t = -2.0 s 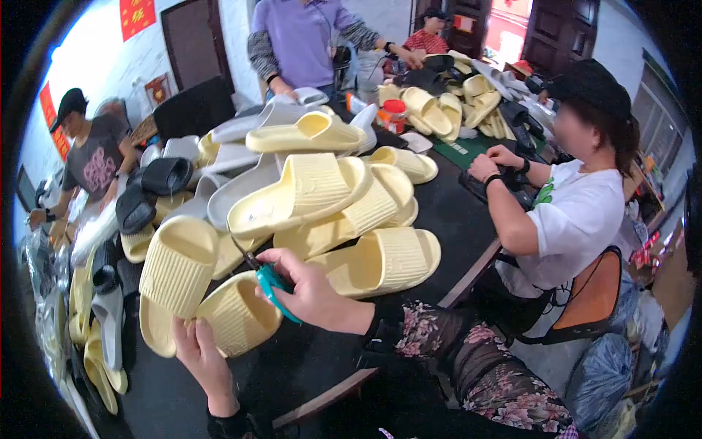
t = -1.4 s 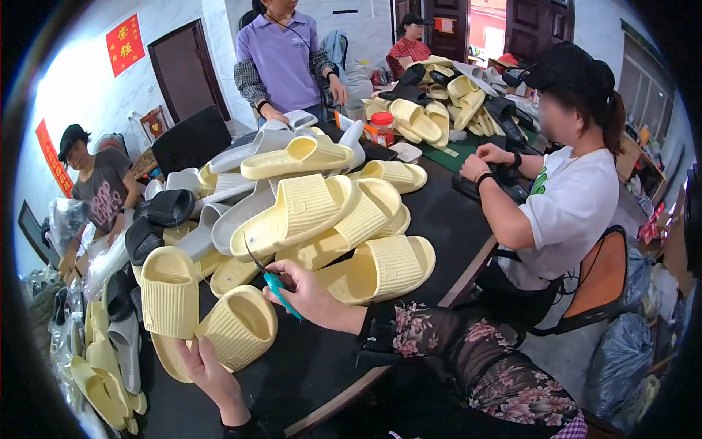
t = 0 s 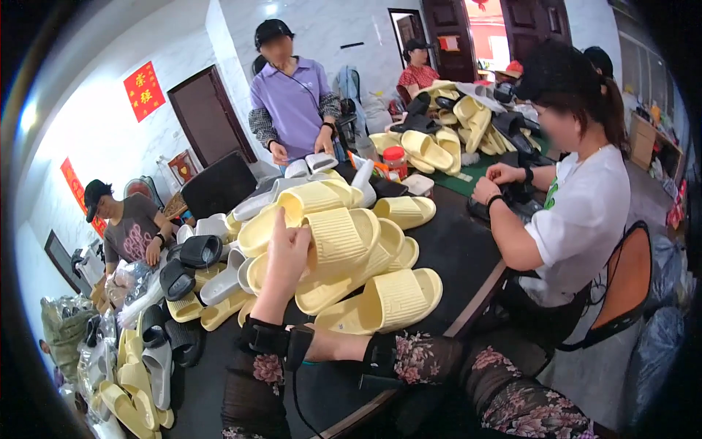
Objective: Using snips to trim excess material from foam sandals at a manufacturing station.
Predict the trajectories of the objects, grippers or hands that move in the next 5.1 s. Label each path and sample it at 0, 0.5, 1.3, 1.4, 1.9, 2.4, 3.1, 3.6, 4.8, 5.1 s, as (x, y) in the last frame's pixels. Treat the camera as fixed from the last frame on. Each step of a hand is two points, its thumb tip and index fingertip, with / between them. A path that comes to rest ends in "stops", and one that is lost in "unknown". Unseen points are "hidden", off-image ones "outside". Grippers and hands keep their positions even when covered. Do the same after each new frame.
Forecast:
teal-handled snips: hidden (302, 344) (300, 304) (308, 293) (301, 311) (301, 322) (296, 326) (303, 324) (292, 339) (292, 339)
pair of yellow foam sandals: (313, 230) (321, 241) (367, 269) stops
left hand: (306, 229)/(284, 211) (333, 264)/(325, 242) (374, 409)/(380, 374) outside/(378, 427) unknown
right hand: (288, 358)/(285, 344) (293, 353)/(286, 332) (292, 309)/(292, 299) (298, 296)/(301, 284) (291, 319)/(293, 304) (291, 330)/(293, 316) (291, 336)/(291, 320) (296, 333)/(298, 318) (286, 348)/(285, 331) (289, 348)/(287, 332)

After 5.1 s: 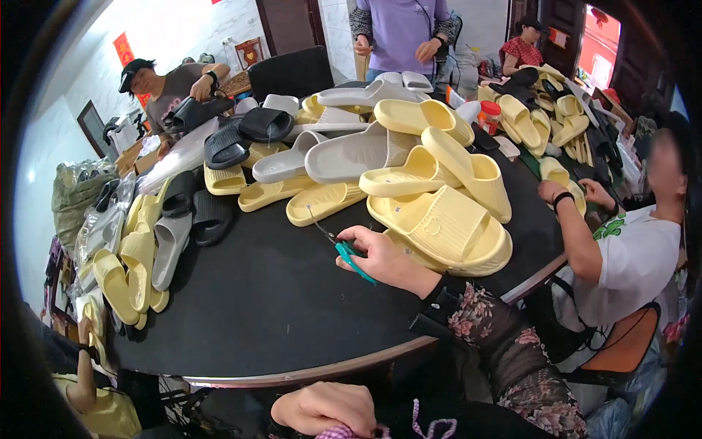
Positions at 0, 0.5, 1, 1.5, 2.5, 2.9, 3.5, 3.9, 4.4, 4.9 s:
teal-handled snips: (344, 251) (342, 251) (342, 252) (342, 254) (347, 250) (345, 251) (343, 244) (351, 238) (347, 247) (351, 239)
pair of black foam sandals: (200, 205) (200, 205) (200, 205) (200, 205) (200, 205) (200, 205) (213, 212) (232, 286) (229, 314) (220, 326)
pair of light gray foam sandals: (170, 248) (170, 248) (170, 248) (170, 248) (191, 258) (192, 259) (185, 262) stops
left hand: outside/(365, 434) outside outside/(371, 426) (357, 423)/(367, 406) (187, 266)/(174, 255) (195, 247)/(175, 237) (211, 227)/(202, 218) (240, 318)/(229, 308) (238, 366)/(227, 352) (245, 382)/(241, 372)
right hand: (338, 260)/(340, 241) (336, 262)/(339, 240) (337, 261)/(338, 243) (335, 263)/(338, 245) (340, 261)/(343, 240) (339, 262)/(340, 241) (336, 256)/(340, 236) (341, 245)/(343, 230) (337, 254)/(339, 236) (339, 252)/(343, 233)

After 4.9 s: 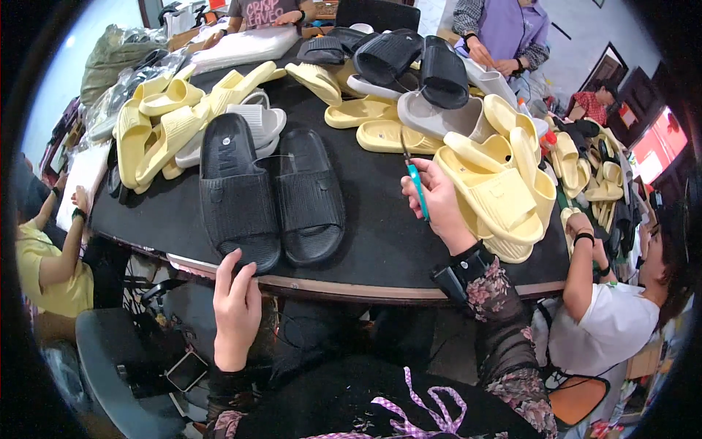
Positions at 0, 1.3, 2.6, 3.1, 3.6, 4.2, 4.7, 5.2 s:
teal-handled snips: (415, 176) (458, 233) (405, 179) (421, 172) (427, 166) (441, 161) (430, 164) (432, 163)
pair of black foam sandals: (271, 198) (414, 214) (461, 90) (483, 120) (493, 134) (503, 133) (461, 129) (486, 136)
left hand: (246, 279)/(249, 265) (294, 193)/(298, 189) (343, 147)/(332, 117) (354, 153)/(352, 135) (354, 161)/(358, 142) (340, 144)/(339, 124) (306, 133)/(298, 120) (318, 136)/(322, 123)
right hand: (401, 182)/(407, 168) (450, 249)/(452, 212) (400, 191)/(405, 165) (414, 183)/(424, 159) (422, 178)/(433, 155) (433, 167)/(448, 147) (422, 178)/(435, 150) (424, 175)/(437, 151)

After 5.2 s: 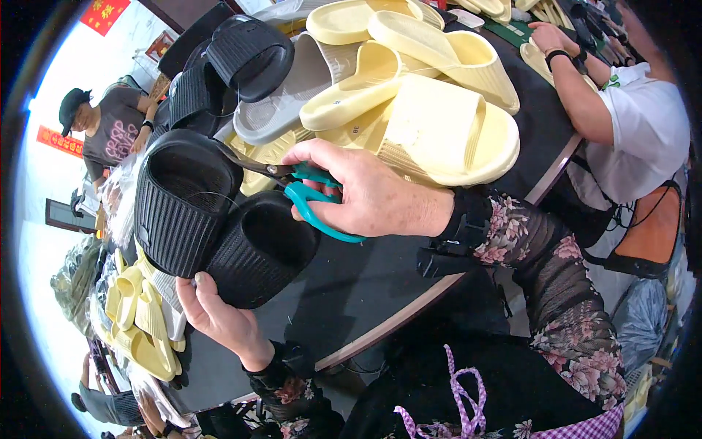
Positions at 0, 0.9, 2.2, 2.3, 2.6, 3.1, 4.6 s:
teal-handled snips: (298, 184) (298, 188) (299, 188) (298, 187) (299, 187) (302, 184) (302, 203)
pair of black foam sandals: (219, 222) (212, 226) (209, 228) (208, 228) (208, 227) (207, 232) (188, 239)
left hand: (198, 274)/(190, 256) (188, 277)/(185, 260) (190, 279)/(181, 261) (191, 278)/(181, 260) (190, 276)/(181, 258) (194, 274)/(188, 259) (176, 286)/(165, 265)
right hand: (303, 209)/(291, 164) (303, 209)/(291, 168) (304, 207)/(293, 169) (305, 206)/(294, 169) (307, 204)/(293, 165) (309, 200)/(296, 167) (310, 221)/(297, 185)

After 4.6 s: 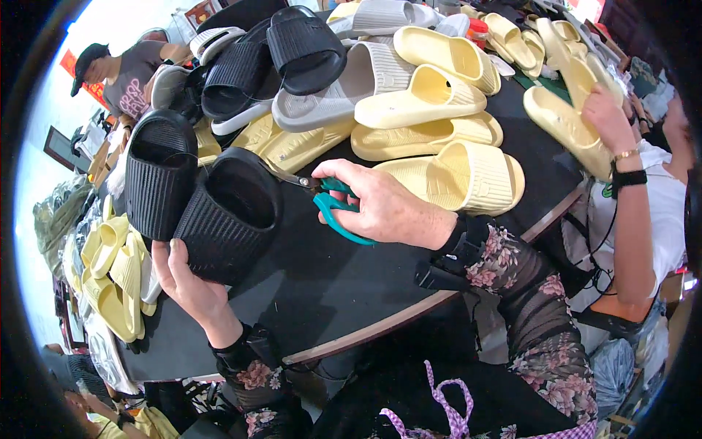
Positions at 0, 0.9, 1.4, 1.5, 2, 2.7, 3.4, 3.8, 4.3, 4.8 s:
teal-handled snips: (322, 194) (330, 192) (329, 213) (358, 220) (341, 206) (339, 205) (338, 190) (332, 197) (324, 214) (321, 233)
pair of black foam sandals: (197, 200) (213, 193) (292, 58) (365, 54) (382, 71) stops
pair of light gray foam sandals: (150, 277) (150, 277) (150, 277) (150, 277) (150, 277) (174, 247) (215, 272) (226, 263) (217, 243) (206, 224)
left hand: (171, 243)/(164, 220) (190, 227)/(181, 209) (342, 40)/(306, 14) (391, 42)/(350, 7) (318, 103)/(297, 66) (173, 240)/(175, 225) (234, 264)/(220, 243) (218, 255)/(203, 242) (222, 232)/(218, 210) (215, 238)/(202, 210)
right hand: (327, 213)/(322, 177) (333, 202)/(331, 176) (341, 216)/(335, 187) (345, 216)/(338, 189) (347, 212)/(337, 188) (344, 214)/(337, 188) (340, 201)/(335, 175) (334, 210)/(328, 182) (324, 237)/(314, 203) (327, 252)/(317, 218)

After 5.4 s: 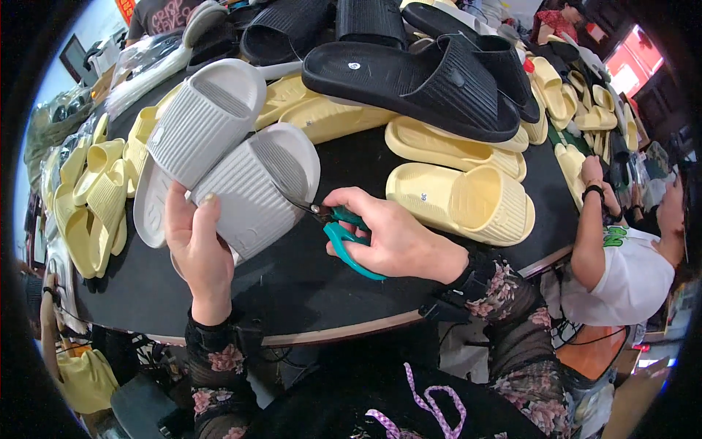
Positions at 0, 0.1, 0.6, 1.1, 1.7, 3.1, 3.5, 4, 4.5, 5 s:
teal-handled snips: (332, 223) (332, 221) (334, 218) (334, 217) (333, 214) (342, 200) (345, 194) (344, 190) (348, 188) (349, 185)
pair of light gray foam sandals: (228, 162) (237, 164) (253, 165) (253, 166) (260, 171) (300, 176) (307, 180) (310, 180) (317, 179) (318, 177)
left hand: (206, 199)/(191, 163) (211, 200)/(196, 163) (217, 201)/(203, 164) (221, 204)/(205, 166) (226, 207)/(211, 166) (224, 195)/(231, 178) (235, 199)/(241, 181) (238, 201)/(240, 180) (243, 206)/(246, 185) (246, 206)/(247, 182)
right hand: (335, 248)/(329, 206) (336, 247)/(330, 206) (337, 239)/(335, 203) (336, 239)/(334, 201) (337, 237)/(334, 196) (346, 223)/(346, 182) (346, 218)/(349, 174) (345, 215)/(348, 171) stops

